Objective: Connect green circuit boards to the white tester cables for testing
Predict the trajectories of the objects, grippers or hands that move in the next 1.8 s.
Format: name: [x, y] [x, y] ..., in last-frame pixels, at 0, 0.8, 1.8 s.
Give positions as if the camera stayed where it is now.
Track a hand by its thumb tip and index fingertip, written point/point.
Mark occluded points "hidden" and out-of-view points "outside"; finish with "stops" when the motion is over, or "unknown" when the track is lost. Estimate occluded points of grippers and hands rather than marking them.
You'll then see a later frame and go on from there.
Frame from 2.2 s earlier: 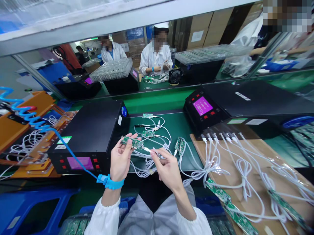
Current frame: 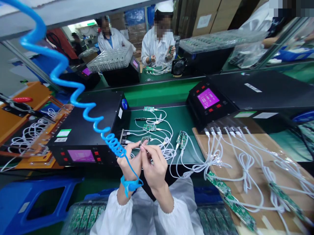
green circuit board: [145, 142] [143, 142] [138, 139]
white tester cable: [138, 148] [137, 148] [131, 149]
left hand: [144, 145]/[140, 144] [142, 145]/[141, 142] [121, 162]/[95, 155]
right hand: [143, 150]/[140, 148] [143, 150]/[141, 147] [133, 138]/[134, 137]

